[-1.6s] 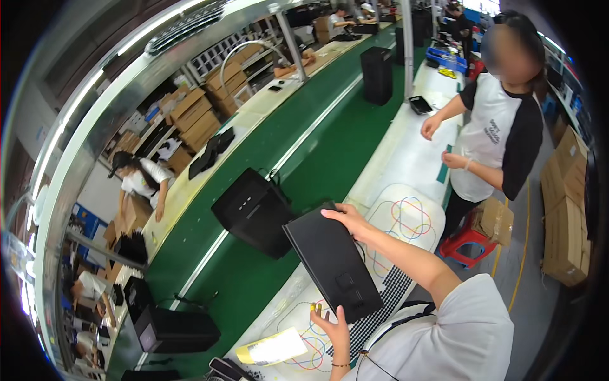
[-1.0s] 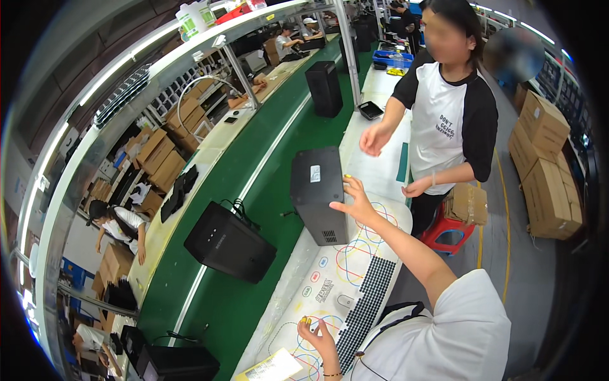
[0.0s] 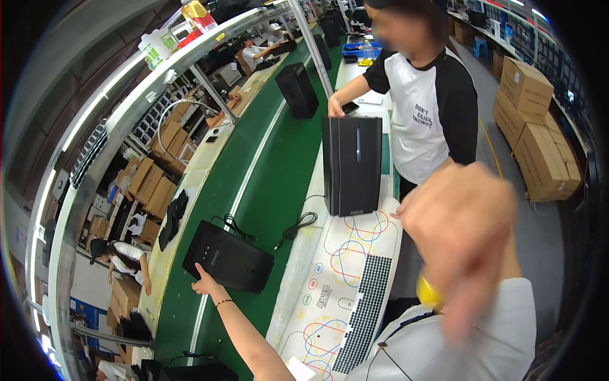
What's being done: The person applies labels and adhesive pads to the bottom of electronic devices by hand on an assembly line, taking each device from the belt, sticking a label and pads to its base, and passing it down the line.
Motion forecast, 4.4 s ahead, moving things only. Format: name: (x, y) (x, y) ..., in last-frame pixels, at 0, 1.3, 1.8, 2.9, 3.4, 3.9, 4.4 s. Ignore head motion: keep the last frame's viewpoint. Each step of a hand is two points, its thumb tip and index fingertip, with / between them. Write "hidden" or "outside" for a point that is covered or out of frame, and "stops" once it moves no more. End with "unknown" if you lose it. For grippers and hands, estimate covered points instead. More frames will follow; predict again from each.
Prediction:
black electronic device: (226, 257) (226, 246) (243, 256) (281, 260) (285, 295) (290, 289) (271, 293)
yellow label sheet: (300, 370) (300, 370) (300, 370) (300, 370) (300, 370) (284, 379) (284, 379)
left hand: (195, 265)/(193, 285) (233, 281)/(222, 285) (230, 287)/(227, 284) (305, 280)/(276, 284) (340, 310)/(299, 315) (294, 370)/outside (295, 375)/outside
right hand: (410, 300)/(429, 282) outside outside/(224, 372) (299, 223)/(302, 236) (287, 261)/(286, 265) (333, 247)/(328, 240) (331, 248)/(325, 239)

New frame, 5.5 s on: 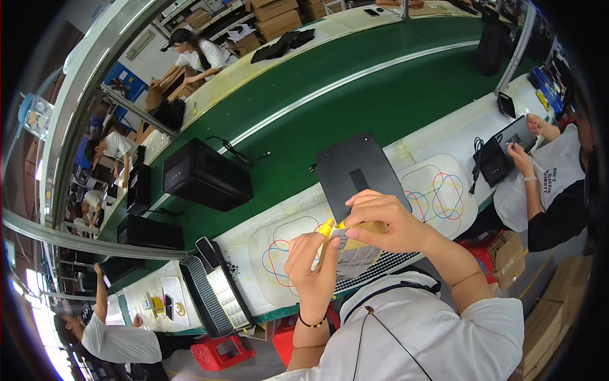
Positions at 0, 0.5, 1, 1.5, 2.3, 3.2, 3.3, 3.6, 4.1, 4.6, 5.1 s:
yellow label sheet: (350, 246) (356, 234) (355, 231) (371, 236) (369, 243) (369, 244) (369, 244) (304, 259) (299, 268) stops
silver product label: hidden hidden (353, 234) (414, 197) (364, 182) (364, 184) (363, 184) (362, 179) stops
left hand: (335, 241)/(325, 234) (350, 235)/(346, 232) (345, 229)/(348, 227) (346, 231)/(350, 230) (350, 236)/(352, 236) (349, 234)/(350, 234) (349, 235)/(350, 235) (275, 251)/(280, 245) (316, 268)/(311, 262) (357, 269)/(358, 263) (357, 264)/(356, 256)
right hand: (348, 238)/(346, 232) (362, 223)/(360, 223) (364, 222)/(363, 224) (398, 201)/(400, 199) (355, 175)/(349, 172) (355, 177)/(349, 177) (355, 177)/(349, 177) (353, 176)/(340, 153) (400, 227)/(400, 222) (390, 253)/(385, 248) (388, 249)/(384, 245)

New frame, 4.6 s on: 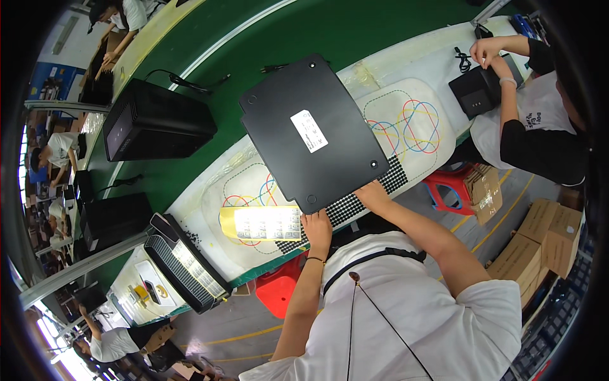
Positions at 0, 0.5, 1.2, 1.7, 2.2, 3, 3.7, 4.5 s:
black electronic device: (312, 133) (312, 133) (312, 133) (312, 133) (312, 133) (312, 133) (319, 127) (329, 111)
left hand: (323, 214)/(323, 207) (322, 208)/(320, 200) (318, 211)/(319, 198) (321, 207)/(324, 200) (272, 177)/(260, 169) (250, 99)/(253, 84) (268, 82)/(246, 77) (317, 178)/(278, 159)
right hand: (358, 193)/(351, 188) (355, 189)/(350, 184) (354, 67)/(359, 62) (318, 62)/(320, 55) (327, 60)/(326, 46) (312, 65)/(307, 46) (329, 39)/(320, 24) (332, 41)/(326, 25)

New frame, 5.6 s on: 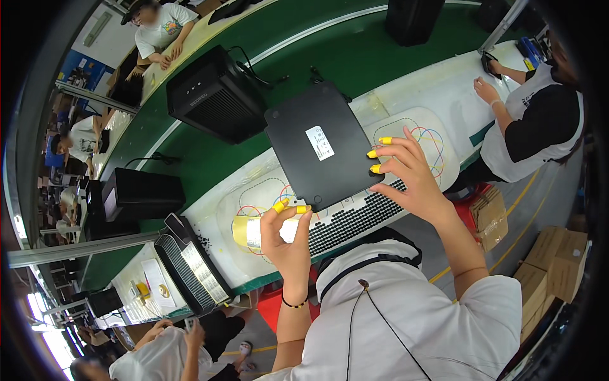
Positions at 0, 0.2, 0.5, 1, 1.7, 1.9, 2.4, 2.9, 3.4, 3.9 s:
black electronic device: (323, 146) (323, 146) (320, 145) (324, 145) (341, 152) (350, 166) (340, 160) (321, 160) (321, 160) (330, 163)
silver product label: (320, 143) (320, 143) (320, 143) (320, 143) (307, 91) hidden hidden hidden hidden hidden
left hand: (308, 217)/(285, 206) (312, 207)/(290, 198) (315, 204)/(305, 202) (322, 193)/(282, 170) (228, 243)/(224, 239) (222, 250)/(217, 246) (217, 249)/(216, 245) (215, 240)/(207, 238) (292, 225)/(270, 210) (300, 192)/(290, 188)
right hand: (375, 188)/(383, 176) (375, 190)/(384, 178) (375, 189)/(384, 179) (367, 197)/(370, 136) (360, 84)/(350, 87) (329, 86)/(328, 97) (327, 96)/(335, 100) (339, 128)/(343, 120) (300, 228)/(300, 221) (300, 106)/(310, 113)

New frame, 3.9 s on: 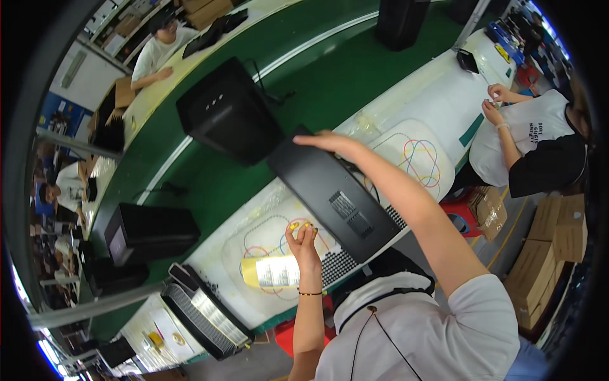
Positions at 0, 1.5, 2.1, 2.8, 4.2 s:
black electronic device: (333, 193) (464, 105) stops
black electronic device: (229, 110) (237, 104) (305, 165) (342, 168) (324, 194)
yellow label sheet: (273, 271) (273, 271) (273, 271) (278, 272) (349, 294)
left hand: (308, 228)/(297, 225) (229, 257)/(219, 256) (272, 193)/(273, 184) (304, 255)/(274, 258) (337, 311)/(327, 318)
right hand: (296, 140)/(305, 144) (242, 51)/(254, 39) (342, 113)/(329, 138) (357, 149)/(350, 143) (355, 310)/(352, 300)

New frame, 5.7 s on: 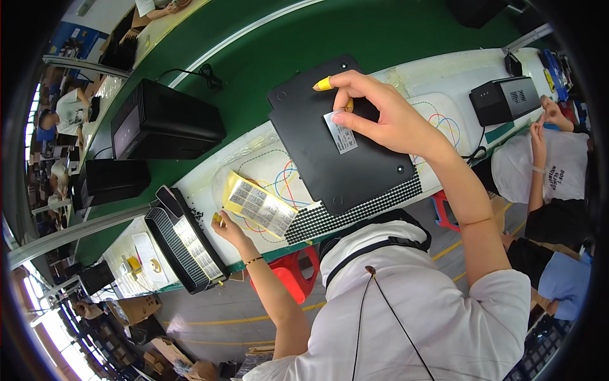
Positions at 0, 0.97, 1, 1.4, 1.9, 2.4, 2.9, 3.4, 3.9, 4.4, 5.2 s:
left hand: (220, 212)/(219, 212) (265, 209)/(258, 206) (266, 209)/(259, 206) (314, 214)/(312, 205) (328, 215)/(328, 206) (326, 201)/(324, 187) (275, 148)/(249, 139) (276, 102)/(261, 81) (277, 105)/(273, 94) (285, 94)/(261, 79) (296, 178)/(254, 154)
right hand: (339, 120)/(324, 92) (337, 120)/(322, 92) (337, 120)/(323, 92) (334, 99)/(325, 83) (375, 185)/(377, 176) (360, 193)/(357, 188) (353, 191)/(352, 186) (362, 196)/(361, 189) (390, 145)/(393, 138) (348, 64)/(348, 55) (339, 68)/(336, 41)

